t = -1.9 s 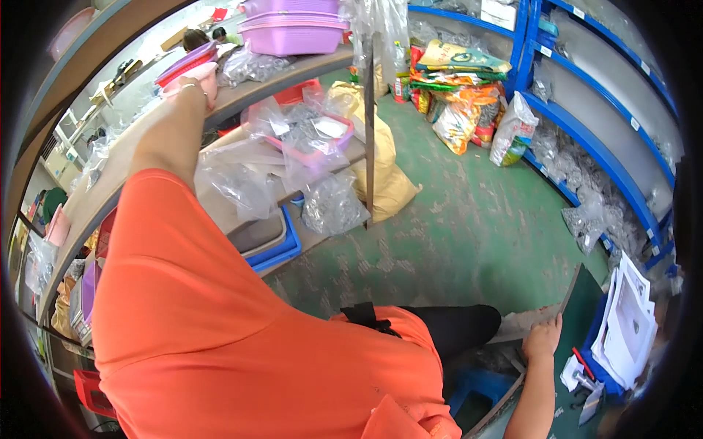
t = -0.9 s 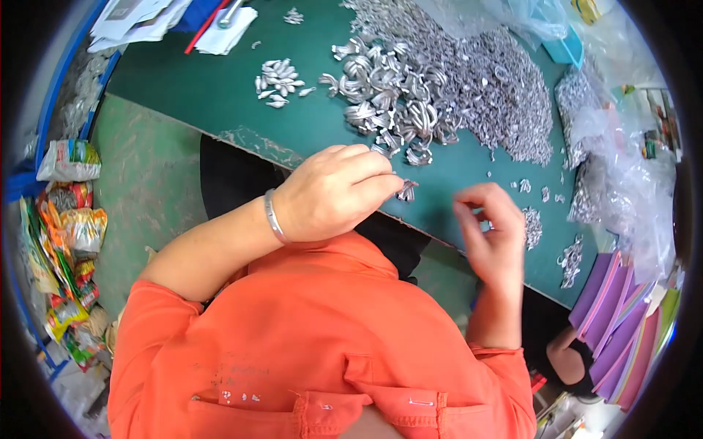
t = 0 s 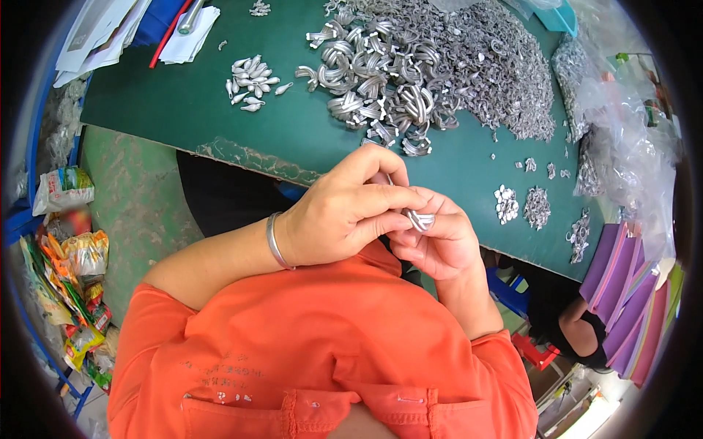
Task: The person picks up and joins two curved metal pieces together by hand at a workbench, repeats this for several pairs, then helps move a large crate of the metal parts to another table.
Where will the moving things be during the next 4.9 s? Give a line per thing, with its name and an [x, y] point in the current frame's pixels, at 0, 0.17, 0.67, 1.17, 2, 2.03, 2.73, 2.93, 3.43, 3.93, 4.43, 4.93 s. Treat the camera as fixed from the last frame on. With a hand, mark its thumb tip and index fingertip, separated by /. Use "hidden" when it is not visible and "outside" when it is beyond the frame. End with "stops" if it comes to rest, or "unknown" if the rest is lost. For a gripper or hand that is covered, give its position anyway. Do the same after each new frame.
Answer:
bunch of curved silver metal pieces: hidden hidden hidden hidden hidden hidden [375, 190] [348, 180] [358, 188] [360, 195] [349, 200] [364, 210]
curved silver metal piece: [420, 221] [408, 195] [395, 198] [375, 220] [370, 234] [371, 235] [367, 206] [331, 196] [339, 202] hidden hidden hidden
curved silver metal piece: [398, 186] [398, 186] [398, 186] [398, 186] [411, 207] [408, 207] [384, 177] [358, 171] [373, 178] hidden hidden hidden
curved silver metal piece: [416, 145] [416, 145] [416, 145] [416, 145] [416, 145] [416, 145] [416, 140] [425, 154] [429, 176] [370, 190] [371, 176] hidden
curved silver metal piece: hidden hidden hidden hidden hidden hidden hidden hidden hidden [415, 134] [427, 175] [389, 197]
left hand: [399, 214]/[416, 197] [392, 204]/[398, 194] [380, 199]/[389, 189] [370, 203]/[382, 195] [378, 215]/[394, 191] [379, 216]/[398, 192] [368, 191]/[371, 186] [352, 173]/[361, 177] [361, 169]/[382, 164] [358, 173]/[371, 179] [357, 180]/[374, 166] [378, 191]/[386, 193]
right hand: [420, 209]/[402, 203] [410, 209]/[398, 193] [414, 198]/[411, 185] [397, 213]/[392, 211] [418, 196]/[398, 196] [416, 198]/[397, 198] [412, 167]/[419, 157] [432, 159]/[433, 158] [439, 180]/[432, 181] [419, 144]/[428, 137] [452, 163]/[440, 160] [430, 158]/[435, 147]

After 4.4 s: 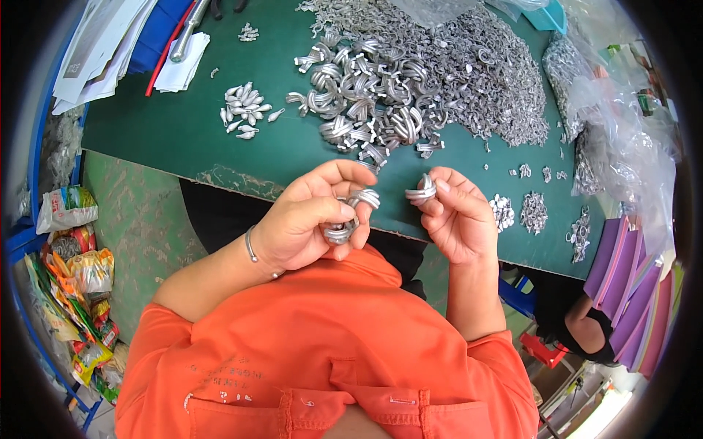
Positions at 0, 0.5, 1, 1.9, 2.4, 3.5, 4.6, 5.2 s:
bunch of curved silver metal pieces: [345, 222] [360, 229] [344, 236] [336, 196] [330, 206] [334, 221] [327, 206] [332, 205]
curved silver metal piece: [421, 191] [384, 216] hidden hidden hidden hidden hidden hidden
curved silver metal piece: [431, 145] [431, 145] [436, 172] [349, 196] hidden hidden hidden hidden
curved silver metal piece: hidden hidden hidden [382, 164] [385, 202] [373, 224] [362, 210] [354, 209]
curved silver metal piece: hidden hidden hidden hidden [373, 177] [373, 177] [373, 177] [401, 183]
left hand: [351, 202]/[367, 188] [372, 211]/[381, 212] [366, 203]/[372, 204] [340, 192]/[360, 184] [338, 171]/[356, 166] [355, 233]/[365, 206] [350, 207]/[351, 199] [346, 198]/[344, 195]
right hand: [445, 178]/[433, 176] [423, 175]/[427, 164] [458, 164]/[447, 162] [396, 177]/[393, 164] [404, 197]/[395, 178] [387, 220]/[386, 222] [373, 227]/[389, 221] [416, 187]/[404, 190]

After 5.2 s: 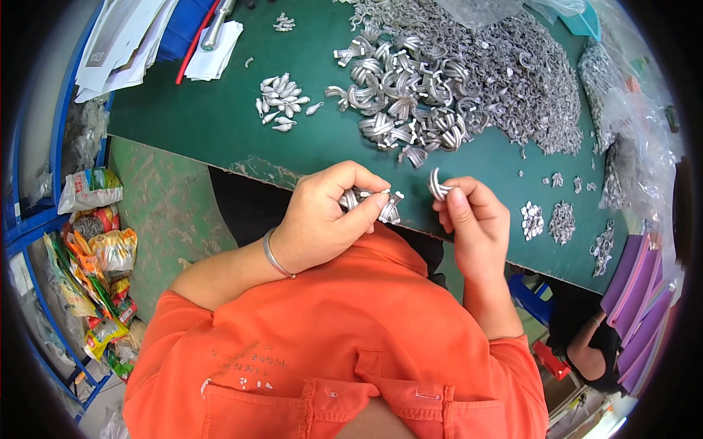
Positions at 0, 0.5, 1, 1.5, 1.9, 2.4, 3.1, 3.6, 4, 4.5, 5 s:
bunch of curved silver metal pieces: [368, 203] [371, 210] [371, 211] [364, 187] [355, 179] [351, 184] [368, 209] [356, 184] [361, 193] [358, 208] [372, 193]
curved silver metal piece: [438, 185] [435, 197] [423, 184] [417, 182] [480, 216] hidden hidden hidden hidden hidden hidden
curved silver metal piece: [413, 156] [413, 156] [413, 156] [413, 156] [413, 156] [421, 158] [424, 198] [414, 166] [403, 152] [399, 177] hidden
curved silver metal piece: hidden hidden hidden hidden hidden hidden hidden hidden [460, 164] [464, 167] [485, 193]
left hand: [383, 196]/[381, 193] [381, 198]/[384, 196] [386, 205]/[389, 203] [373, 178]/[374, 171] [362, 177]/[364, 163] [364, 181]/[367, 167] [397, 207]/[410, 184] [397, 176]/[405, 176] [375, 147]/[406, 170] [375, 176]/[401, 178] [405, 203]/[400, 204]
right hand: [452, 190]/[440, 192] [459, 190]/[441, 197] [431, 201]/[435, 197] [426, 201]/[430, 193] [498, 182]/[488, 192] [417, 177]/[426, 168] [450, 174]/[438, 189] [448, 146]/[465, 119] [464, 176]/[478, 157] [477, 177]/[479, 167] [488, 187]/[476, 175]

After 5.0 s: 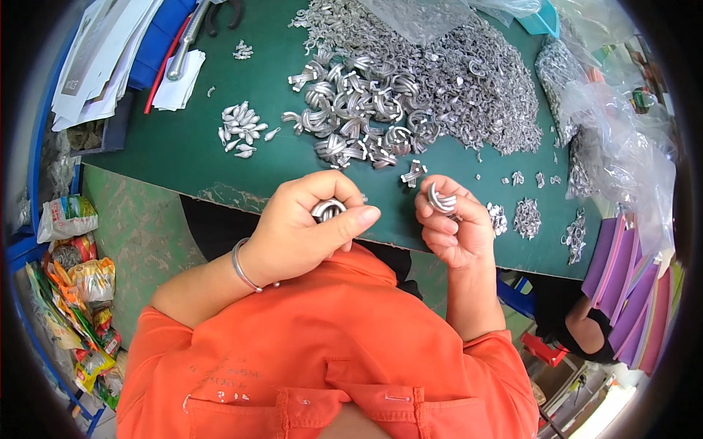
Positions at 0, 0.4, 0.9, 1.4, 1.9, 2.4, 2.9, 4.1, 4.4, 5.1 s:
bunch of curved silver metal pieces: [328, 211] [362, 231] [338, 204] [336, 210] [328, 208] [369, 183] [344, 165] [342, 158] [343, 159] [400, 2]
curved silver metal piece: [440, 200] [406, 219] [384, 200] hidden hidden hidden hidden hidden hidden hidden
curved silver metal piece: [414, 173] [414, 173] [428, 180] [420, 181] [419, 138] [387, 160] [402, 165] [387, 160] [387, 159] [435, 126]
left hand: [360, 218]/[355, 219] [389, 233]/[398, 217] [369, 211]/[367, 208] [351, 216]/[347, 205] [332, 184]/[343, 172] [376, 168]/[382, 166] [365, 181]/[366, 166] [371, 160]/[366, 162] [372, 155]/[374, 160] outside
right hand: [443, 193]/[430, 184] [410, 226]/[400, 221] [451, 165]/[436, 175] [439, 173]/[429, 182] [432, 143]/[420, 144] [397, 182]/[397, 168] [396, 164]/[393, 152] [385, 174]/[397, 153] [389, 173]/[394, 157] [438, 140]/[439, 138]

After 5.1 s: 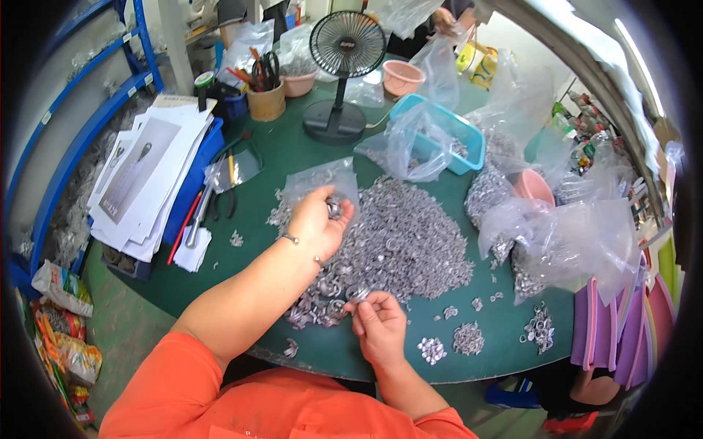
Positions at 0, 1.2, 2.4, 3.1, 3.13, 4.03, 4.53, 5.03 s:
bunch of curved silver metal pieces: [333, 207] [323, 182] [323, 182] [323, 182] [323, 182] hidden hidden hidden
curved silver metal piece: [359, 295] [375, 263] [358, 136] [288, 286] [284, 293] [280, 342] [278, 339] hidden
curved silver metal piece: hidden hidden hidden hidden hidden [337, 343] [345, 340] [310, 358]
right hand: [364, 304]/[365, 302] [373, 274]/[377, 273] [360, 137]/[364, 140] [337, 297]/[329, 280] [344, 302]/[333, 286] [339, 351]/[339, 339] [347, 352]/[354, 339] [318, 364]/[313, 363]

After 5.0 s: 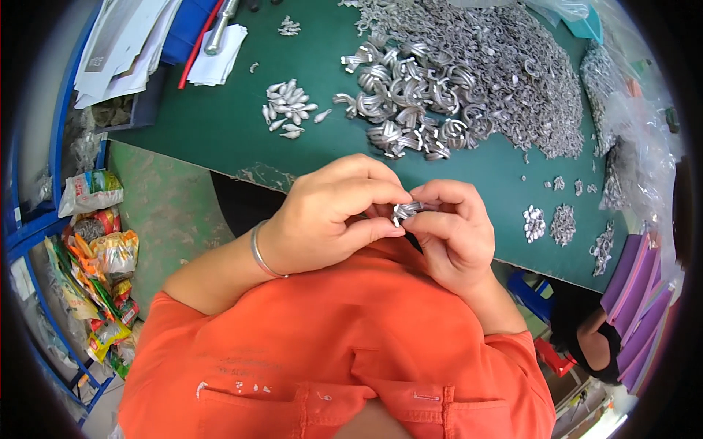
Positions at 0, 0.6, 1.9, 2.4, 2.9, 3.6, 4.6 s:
curved silver metal piece: [406, 211] [397, 204] [377, 193] [379, 188] [366, 168] hidden hidden
left hand: [393, 225]/[400, 200] [380, 216]/[388, 192] [376, 212]/[379, 172] [373, 210]/[379, 167] [343, 167]/[367, 156] [387, 200]/[390, 183] [381, 180]/[377, 161]
right hand: [413, 220]/[411, 220] [407, 215]/[430, 192] [444, 178]/[454, 164] [442, 182]/[451, 170] [440, 184]/[450, 171] [432, 182]/[445, 171] [414, 188]/[416, 175]

